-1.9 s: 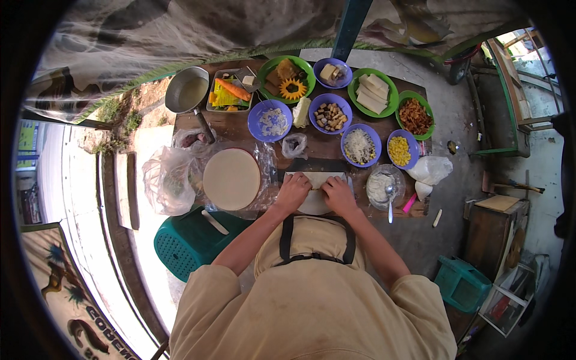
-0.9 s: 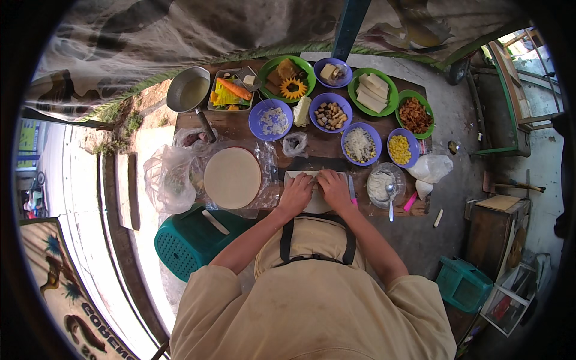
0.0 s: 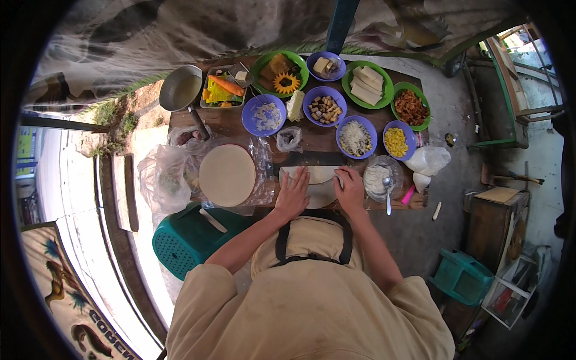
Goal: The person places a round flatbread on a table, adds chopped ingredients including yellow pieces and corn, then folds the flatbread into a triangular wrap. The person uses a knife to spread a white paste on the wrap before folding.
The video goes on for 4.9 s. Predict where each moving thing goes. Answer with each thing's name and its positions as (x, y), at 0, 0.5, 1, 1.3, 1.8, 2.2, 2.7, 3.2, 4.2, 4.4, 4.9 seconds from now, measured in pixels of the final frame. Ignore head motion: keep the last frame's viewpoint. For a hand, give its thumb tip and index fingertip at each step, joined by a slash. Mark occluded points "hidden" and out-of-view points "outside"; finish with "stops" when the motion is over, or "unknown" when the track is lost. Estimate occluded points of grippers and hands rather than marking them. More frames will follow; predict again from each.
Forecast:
left hand: (309, 198)/(307, 174) (309, 199)/(308, 175) (309, 199)/(309, 180) (308, 198)/(307, 181) (291, 171)/(281, 165) (291, 171)/(281, 169) (291, 173)/(283, 170) (297, 172)/(292, 171) (306, 175)/(304, 173) stops
right hand: (339, 180)/(340, 173) (386, 201)/(394, 196) (354, 182)/(355, 180) (311, 179)/(311, 175) (310, 181)/(306, 175) (311, 182)/(305, 174) (310, 181)/(305, 174) (311, 181)/(305, 172) (316, 177)/(316, 172) (367, 175)/(368, 172) (393, 196)/(398, 192)

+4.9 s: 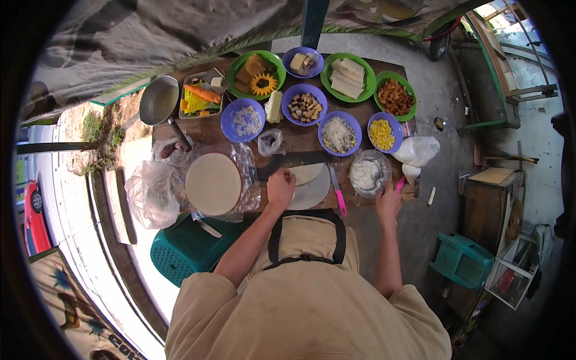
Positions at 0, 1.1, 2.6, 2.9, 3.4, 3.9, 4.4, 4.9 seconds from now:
knife with pink handle: (337, 190) (371, 186) (363, 189) (360, 189) (314, 183) (317, 183) (312, 185) (314, 187)
right hand: (383, 190)/(388, 185) (370, 190)/(373, 186) (366, 193)/(364, 188) (363, 195)/(359, 189) (320, 190)/(317, 181) (322, 191)/(320, 182) (318, 193)/(315, 184) (321, 194)/(318, 187)

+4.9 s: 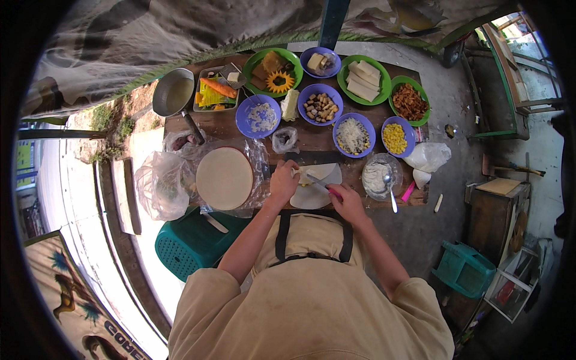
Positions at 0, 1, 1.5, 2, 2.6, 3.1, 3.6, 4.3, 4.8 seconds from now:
knife with pink handle: (327, 187) (325, 183) (327, 181) (327, 186) (321, 193) (349, 193) (351, 186) (353, 193) (353, 193)
left hand: (298, 176)/(295, 168) (295, 176)/(294, 168) (294, 176)/(294, 167) (298, 176)/(296, 165) (300, 176)/(297, 165) (306, 176)/(303, 167) (303, 175)/(304, 165) (300, 182)/(303, 175) (305, 190)/(306, 168)
right hand: (332, 195)/(330, 187) (330, 191)/(327, 184) (331, 188)/(329, 180) (332, 195)/(330, 187) (327, 202)/(325, 192) (350, 201)/(353, 197) (344, 195)/(347, 190) (309, 195)/(309, 172) (313, 194)/(314, 171)

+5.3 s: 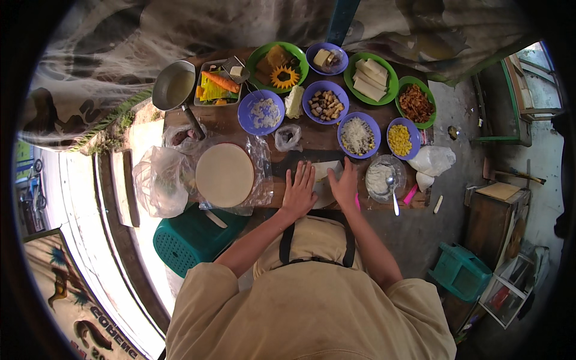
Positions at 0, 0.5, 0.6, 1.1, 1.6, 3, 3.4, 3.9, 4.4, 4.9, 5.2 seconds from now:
thin round flatbread wrapper: (323, 183) (323, 181) (323, 181) (314, 178) (307, 184) (306, 187) (309, 186) (311, 180) stops
left hand: (314, 193)/(311, 167) (315, 192)/(312, 167) (314, 192)/(311, 167) (316, 190)/(312, 169) (307, 170)/(304, 169) (301, 173)/(296, 169) (302, 176)/(297, 171) (304, 167)/(300, 164) (306, 177)/(300, 175) (304, 183)/(300, 184) (305, 184)/(298, 184)
right hand: (330, 170)/(347, 157) (326, 171)/(332, 169) (327, 169)/(332, 167) (314, 178)/(319, 171) (305, 190)/(312, 174) (311, 181)/(315, 163) (314, 177)/(321, 166) (315, 170)/(322, 159) (315, 173)/(325, 165) (311, 173)/(316, 160) (311, 170)/(311, 161)

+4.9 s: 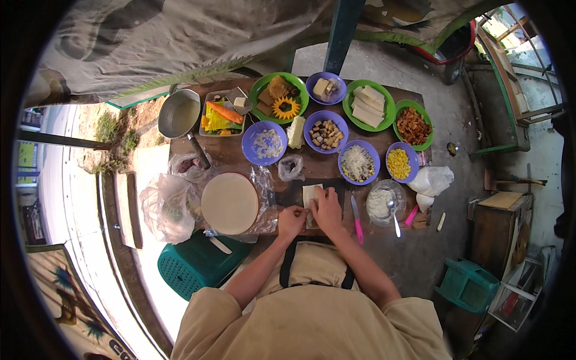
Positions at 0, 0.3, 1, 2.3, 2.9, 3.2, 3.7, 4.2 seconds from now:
thin round flatbread wrapper: (311, 204) (310, 205) (313, 207) (323, 205) stops
knife with pink handle: (356, 219) (356, 219) (356, 219) (367, 245) (371, 262) (387, 227) (381, 219) (384, 228)
left hand: (307, 210)/(304, 211) (308, 212)/(301, 211) (306, 188)/(303, 185) (315, 181)/(319, 177) (312, 195)/(313, 191) (313, 196)/(313, 191) (306, 198)/(304, 192) (306, 198)/(303, 191)
right hand: (314, 200)/(318, 188) (314, 198)/(314, 189) (315, 198)/(314, 189) (364, 247)/(368, 245) (368, 251)/(362, 251) (386, 231)/(385, 226) (379, 223)/(381, 217) (384, 227)/(380, 223)

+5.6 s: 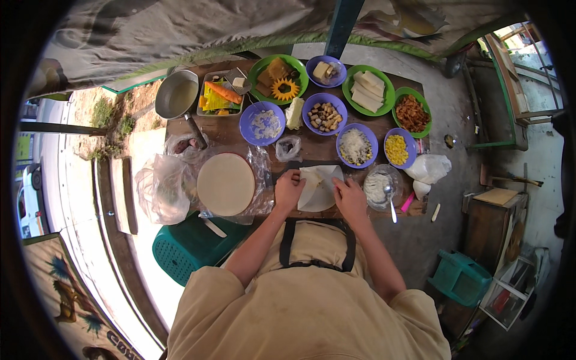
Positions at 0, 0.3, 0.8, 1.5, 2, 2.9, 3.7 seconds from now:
knife with pink handle: (335, 184) (325, 184) (323, 188) (320, 185) (326, 185) (329, 182) (329, 187)
right hand: (335, 189)/(333, 180) (329, 189)/(327, 180) (324, 191)/(322, 181) (321, 188)/(319, 178) (330, 191)/(330, 181) (332, 187)/(332, 178) (331, 193)/(330, 185)

